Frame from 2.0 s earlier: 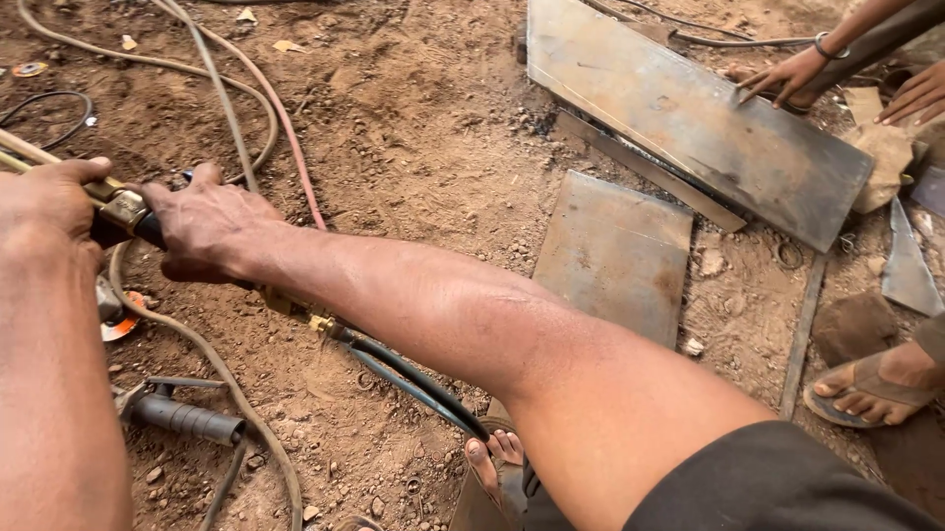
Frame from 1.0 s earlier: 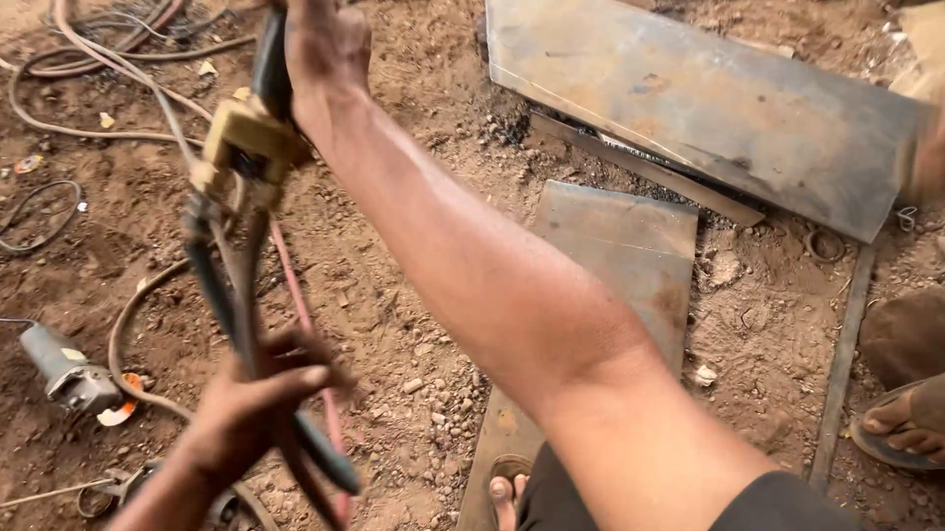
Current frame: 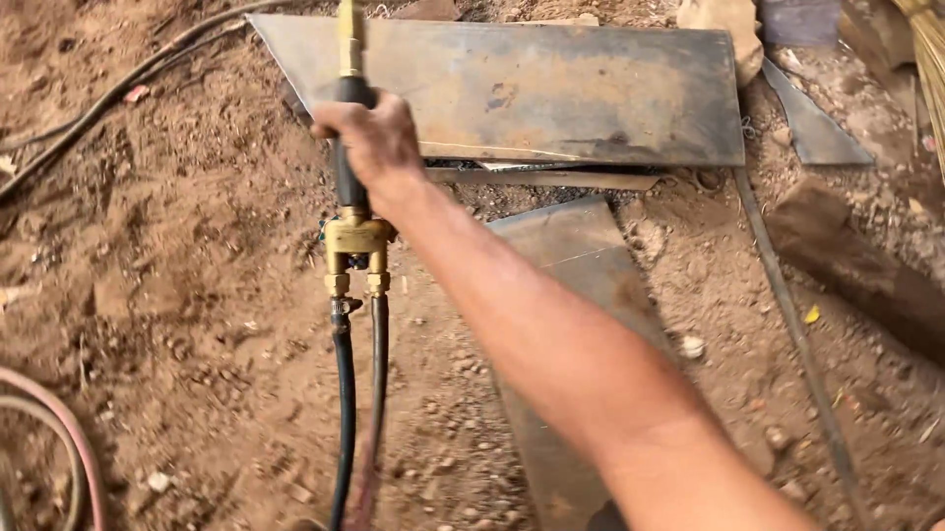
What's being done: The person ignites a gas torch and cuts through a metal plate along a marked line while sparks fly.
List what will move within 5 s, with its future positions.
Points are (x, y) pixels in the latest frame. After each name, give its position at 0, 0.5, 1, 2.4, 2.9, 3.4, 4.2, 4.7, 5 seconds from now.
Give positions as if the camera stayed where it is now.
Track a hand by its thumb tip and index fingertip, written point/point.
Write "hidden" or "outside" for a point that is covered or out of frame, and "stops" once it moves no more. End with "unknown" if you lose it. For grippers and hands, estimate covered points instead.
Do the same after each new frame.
brass gas cutting torch with hoses: (351, 103) (404, 217) (442, 314) (437, 296) (417, 288) (417, 293) (418, 319) (459, 313) (457, 315)
narrow flat metal offcut strip: (534, 178) (534, 178) (534, 178) (534, 178) (534, 178) (534, 178) (560, 180) (545, 172) (545, 172)
left hand: (256, 330)/(260, 336) (418, 175)/(415, 180) (473, 287)/(463, 288) (468, 262)/(455, 262) (445, 262)/(435, 263) (440, 260)/(437, 264) (433, 294)/(425, 287) (487, 285)/(479, 282) (489, 285)/(482, 289)
right hand: (319, 119)/(327, 113) (380, 232)/(379, 215) (436, 298)/(423, 300) (424, 291)/(417, 296) (399, 290)/(398, 300) (398, 289)/(392, 306) (390, 337)/(391, 336) (440, 307)/(438, 312) (439, 307)/(428, 308)

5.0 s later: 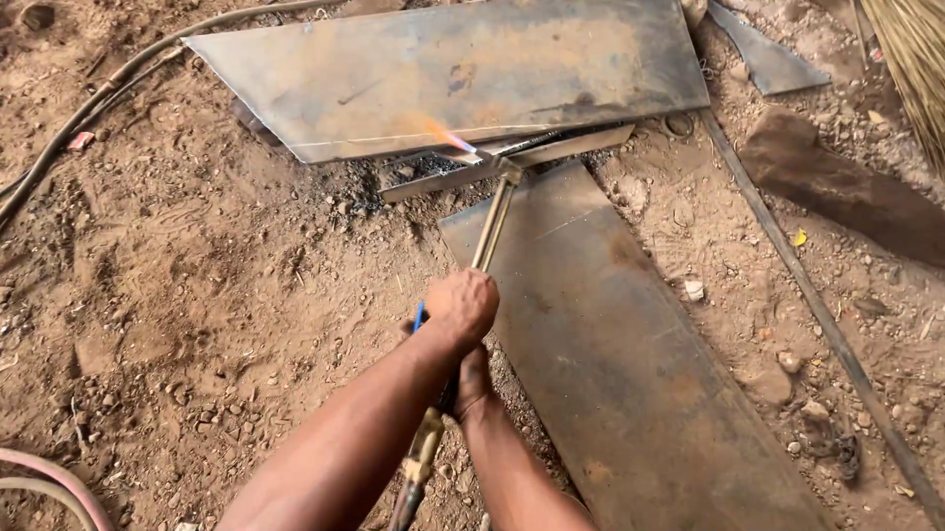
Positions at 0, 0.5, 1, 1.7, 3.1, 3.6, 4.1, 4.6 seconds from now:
brass gas cutting torch with hoses: (459, 327) (444, 347) (437, 333) (419, 317) (433, 215) (327, 192) (314, 287) (342, 283)
left hand: (481, 289)/(473, 295) (469, 311)/(454, 309) (462, 281)/(445, 291) (438, 258)/(424, 271) (439, 169)/(420, 173) (331, 148)/(333, 148) (323, 264)/(309, 269) (343, 249)/(333, 252)
right hand: (442, 324)/(429, 328) (429, 340)/(407, 345) (426, 311)/(393, 319) (402, 321)/(404, 328) (419, 258)/(417, 241) (298, 250)/(306, 210) (303, 301)/(293, 272) (334, 297)/(333, 290)

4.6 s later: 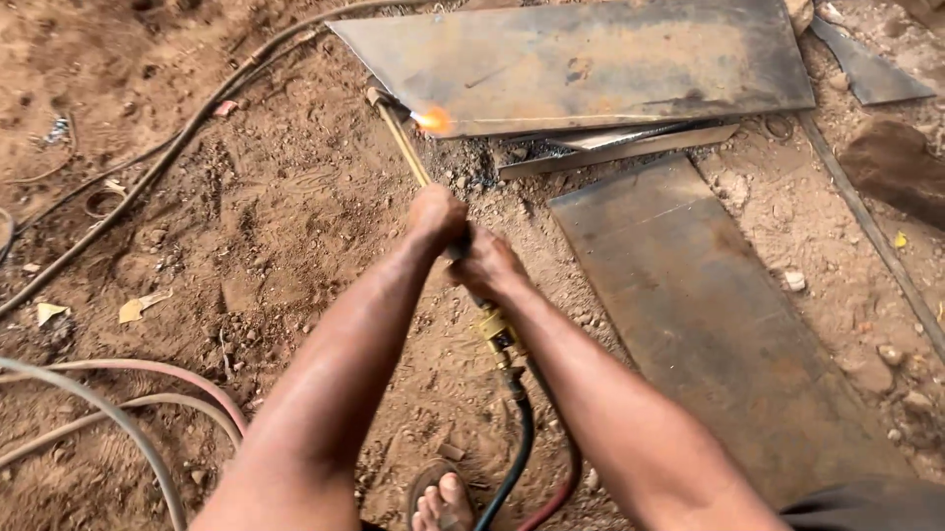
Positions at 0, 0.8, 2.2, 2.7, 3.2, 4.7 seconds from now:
right hand: (455, 251)/(454, 245) (464, 260)/(470, 244) (469, 267)/(475, 266) (469, 270)/(475, 269) (469, 269)/(476, 268) (468, 264)/(474, 257)

